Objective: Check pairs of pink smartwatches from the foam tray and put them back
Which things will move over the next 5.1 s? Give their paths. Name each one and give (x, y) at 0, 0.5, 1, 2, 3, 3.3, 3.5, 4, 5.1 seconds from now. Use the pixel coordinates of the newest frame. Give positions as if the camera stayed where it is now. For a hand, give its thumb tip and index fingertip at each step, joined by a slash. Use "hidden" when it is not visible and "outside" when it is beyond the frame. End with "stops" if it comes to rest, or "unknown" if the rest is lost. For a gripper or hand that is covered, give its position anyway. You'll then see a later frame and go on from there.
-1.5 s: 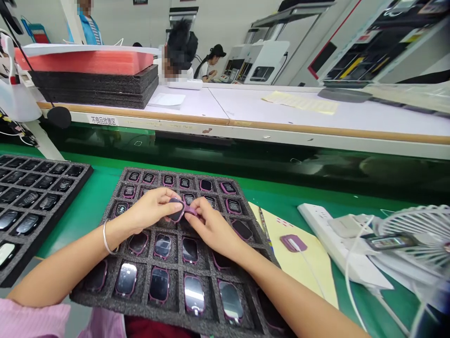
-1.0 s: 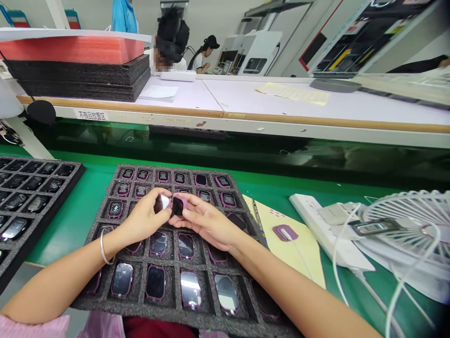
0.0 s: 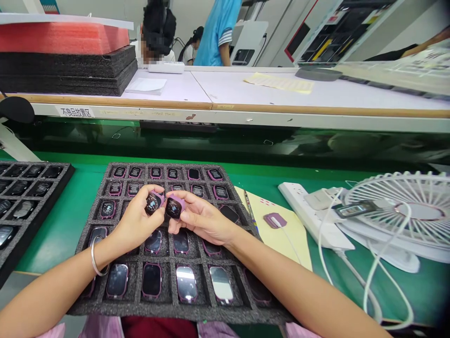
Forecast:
pink smartwatch: (153, 203) (154, 204) (154, 203) (155, 204) (161, 201) (161, 203) (162, 203) (162, 203) (165, 205)
pink smartwatch: (174, 207) (176, 208) (176, 207) (177, 209) (181, 200) (180, 201) stops
left hand: (164, 206)/(162, 192) (164, 208)/(163, 194) (164, 208)/(163, 193) (166, 207)/(164, 193) (165, 196)/(162, 189) (163, 205)/(162, 193) stops
right hand: (181, 214)/(167, 197) (182, 215)/(168, 197) (184, 216)/(168, 197) (185, 217)/(169, 199) (178, 205)/(174, 189) (178, 207)/(173, 190) (177, 205)/(174, 191) (177, 209)/(173, 192) (177, 205)/(176, 195)

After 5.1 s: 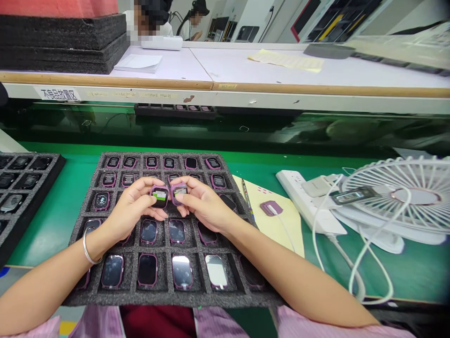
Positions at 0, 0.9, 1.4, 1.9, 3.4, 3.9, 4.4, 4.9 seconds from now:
pink smartwatch: (160, 196) (159, 196) (157, 217) (152, 284) (162, 181) (160, 165) (159, 159) (157, 179)
pink smartwatch: (179, 193) (177, 193) (178, 196) (249, 312) (185, 183) (179, 176) (179, 166) (186, 179)
right hand: (173, 196)/(171, 186) (174, 200)/(170, 185) (178, 217)/(167, 185) unknown

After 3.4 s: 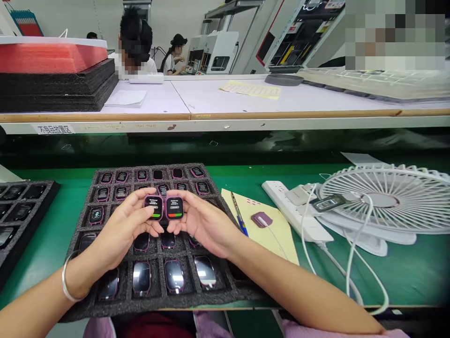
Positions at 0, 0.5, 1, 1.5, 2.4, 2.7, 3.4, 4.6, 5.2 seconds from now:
pink smartwatch: (153, 207) (150, 191) (150, 185) (148, 207) (147, 206) (152, 207) (152, 207) (147, 150) (127, 43)
pink smartwatch: (174, 207) (170, 199) (170, 189) (175, 204) (169, 204) (172, 203) (173, 204) (187, 151) (185, 57)
left hand: (161, 207)/(156, 193) (145, 177)/(151, 178) (142, 170)/(152, 175) (131, 187)/(150, 192) (159, 215)/(148, 194) (159, 216)/(152, 194) (153, 208)/(152, 194) (137, 142)/(147, 126) unknown
right hand: (184, 192)/(167, 195) (177, 178)/(163, 189) (180, 167)/(163, 179) (185, 180)/(166, 193) (167, 215)/(162, 193) (168, 210)/(164, 194) (169, 211)/(165, 194) (196, 130)/(177, 132) (199, 10)/(173, 9)

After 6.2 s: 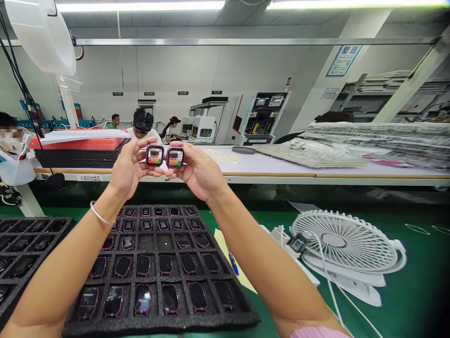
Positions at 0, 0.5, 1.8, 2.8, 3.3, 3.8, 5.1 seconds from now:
pink smartwatch: (155, 155) (154, 152) (152, 220) (153, 223) (150, 222) (155, 225) (150, 236)
pink smartwatch: (175, 157) (175, 153) (168, 221) (169, 224) (197, 215) (205, 219) (169, 234)
left hand: (138, 133)/(157, 139) (148, 141)/(156, 135) (160, 230)/(154, 211) (156, 225)/(155, 213) (152, 224)/(151, 212) (155, 226)/(157, 217) (155, 245)/(154, 229)
right hand: (178, 142)/(170, 145) (179, 138)/(170, 141) (168, 225)/(164, 213) (167, 229)/(165, 216) (188, 217)/(182, 206) (194, 221)/(184, 210) (168, 245)/(162, 228)

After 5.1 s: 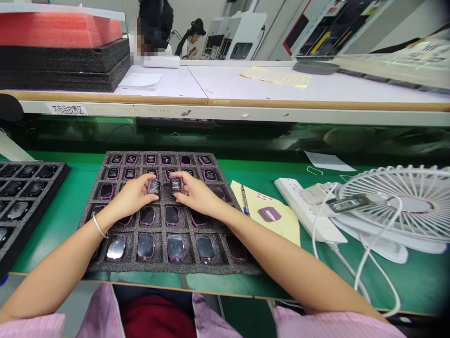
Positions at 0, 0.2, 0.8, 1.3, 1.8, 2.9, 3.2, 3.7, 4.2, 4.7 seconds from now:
pink smartwatch: (176, 185) (171, 190) (172, 192) (172, 193) hidden hidden hidden hidden hidden hidden
pink smartwatch: hidden hidden hidden (168, 171) (149, 184) (148, 190) stops
pink smartwatch: (218, 192) (218, 192) (215, 193) (197, 182) (162, 190) (170, 191) (172, 192) (172, 190) (173, 190) (176, 188)
left hand: (159, 197)/(158, 179) (156, 200)/(155, 182) (197, 199)/(193, 192) (173, 166)/(169, 167) (158, 188)/(157, 177) (157, 197)/(156, 179) (158, 198)/(157, 180) (159, 197)/(158, 179) (159, 197)/(158, 177) (156, 193)/(155, 175)
right hand: (174, 197)/(167, 179) (170, 199)/(165, 184) (211, 193)/(215, 192) (189, 173)/(186, 172) (164, 200)/(159, 181) (179, 197)/(163, 181) (180, 198)/(166, 181) (182, 196)/(166, 180) (183, 196)/(167, 180) (185, 191)/(169, 178)

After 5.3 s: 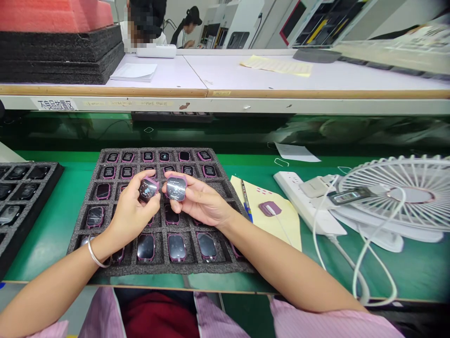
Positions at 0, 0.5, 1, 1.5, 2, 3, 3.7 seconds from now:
pink smartwatch: (148, 190) (150, 185) (155, 187) (155, 188) (155, 188) (156, 186) (159, 189)
left hand: (157, 195)/(155, 174) (159, 182)/(150, 168) (156, 180)/(156, 173) (161, 192)/(158, 177) stops
right hand: (185, 191)/(166, 175) (176, 181)/(168, 171) (175, 193)/(170, 173) (173, 190)/(169, 175) (173, 192)/(170, 175) (172, 192)/(172, 176) (173, 188)/(172, 178)

